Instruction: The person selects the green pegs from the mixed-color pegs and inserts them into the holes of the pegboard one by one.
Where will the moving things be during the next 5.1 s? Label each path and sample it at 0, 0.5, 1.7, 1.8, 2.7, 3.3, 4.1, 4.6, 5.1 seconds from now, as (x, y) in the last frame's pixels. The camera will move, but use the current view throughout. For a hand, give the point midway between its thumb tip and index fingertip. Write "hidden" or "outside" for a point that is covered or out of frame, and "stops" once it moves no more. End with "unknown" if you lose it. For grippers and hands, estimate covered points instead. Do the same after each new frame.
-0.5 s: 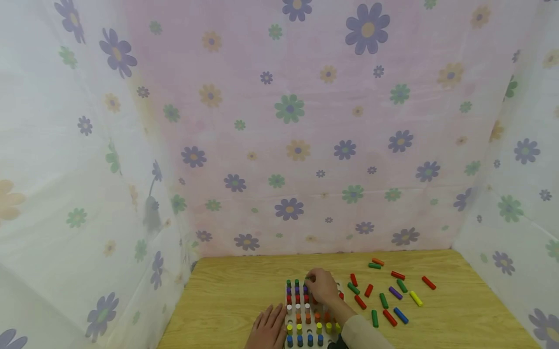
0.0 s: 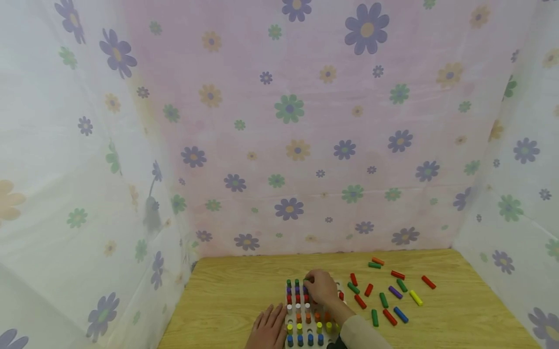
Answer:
right hand: (298, 281) (301, 279) (341, 294) (346, 294) (391, 285) (399, 283) stops

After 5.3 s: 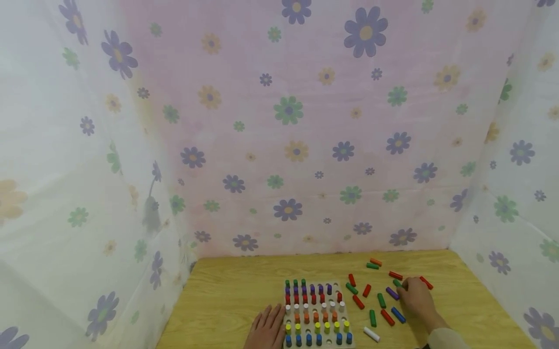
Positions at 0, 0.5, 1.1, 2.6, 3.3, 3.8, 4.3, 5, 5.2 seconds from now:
green peg: (398, 283) (398, 276) (388, 276) (355, 282) (333, 281) (320, 281) (314, 280) stops
right hand: (395, 289) (395, 280) (385, 278) (348, 280) (328, 278) (315, 279) (308, 277) stops

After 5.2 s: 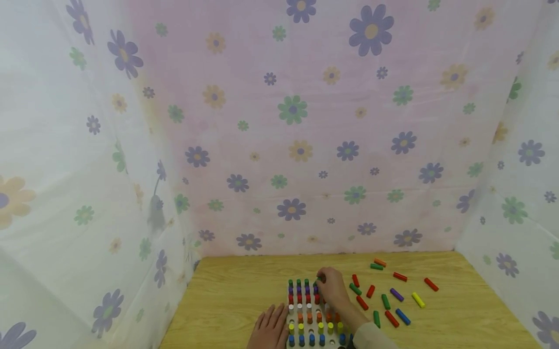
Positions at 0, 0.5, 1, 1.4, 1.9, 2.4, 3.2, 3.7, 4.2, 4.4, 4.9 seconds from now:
right hand: (311, 279) (310, 279) (309, 280) (308, 279) (307, 279) (308, 278) (315, 288) (338, 292) (360, 303) (365, 308) (367, 317)

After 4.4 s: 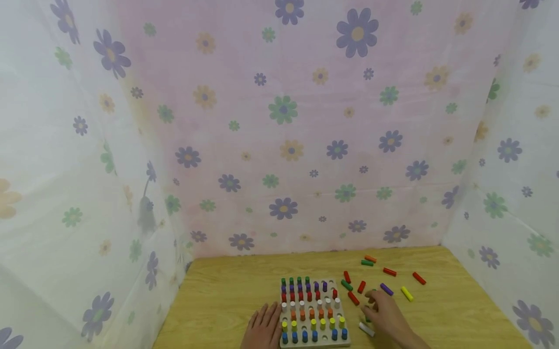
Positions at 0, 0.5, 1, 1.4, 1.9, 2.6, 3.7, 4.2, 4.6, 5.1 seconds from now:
green peg: (367, 313) (367, 313) (366, 310) (364, 312) (364, 307) (359, 295) (337, 287) (328, 282) (320, 280) (316, 278)
right hand: (356, 304) (359, 312) (360, 315) (360, 319) (358, 316) (352, 296) (331, 286) (322, 282) (315, 277) (311, 276)

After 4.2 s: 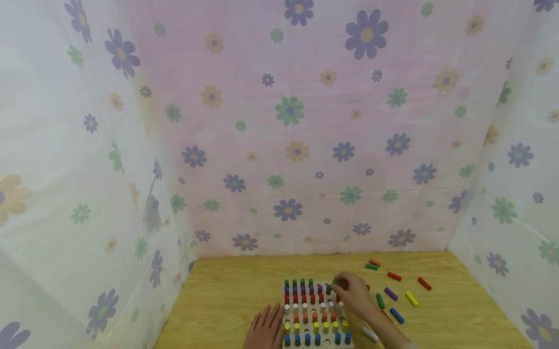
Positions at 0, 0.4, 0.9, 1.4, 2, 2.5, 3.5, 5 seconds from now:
green peg: (332, 285) (324, 283) (320, 281) stops
right hand: (325, 285) (319, 279) (315, 278) (313, 280) (313, 281) (313, 282) (315, 279) (371, 296)

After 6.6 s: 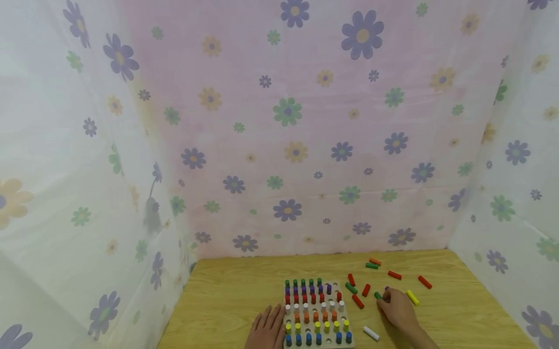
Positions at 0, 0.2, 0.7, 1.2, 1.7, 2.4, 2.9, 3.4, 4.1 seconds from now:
green peg: (379, 297) (378, 297) (383, 290) (382, 288) (370, 284) (352, 283) (341, 283) (333, 280) (328, 282)
right hand: (374, 301) (374, 302) (379, 294) (377, 289) (364, 285) (347, 280) (338, 280) (330, 278) (325, 280)

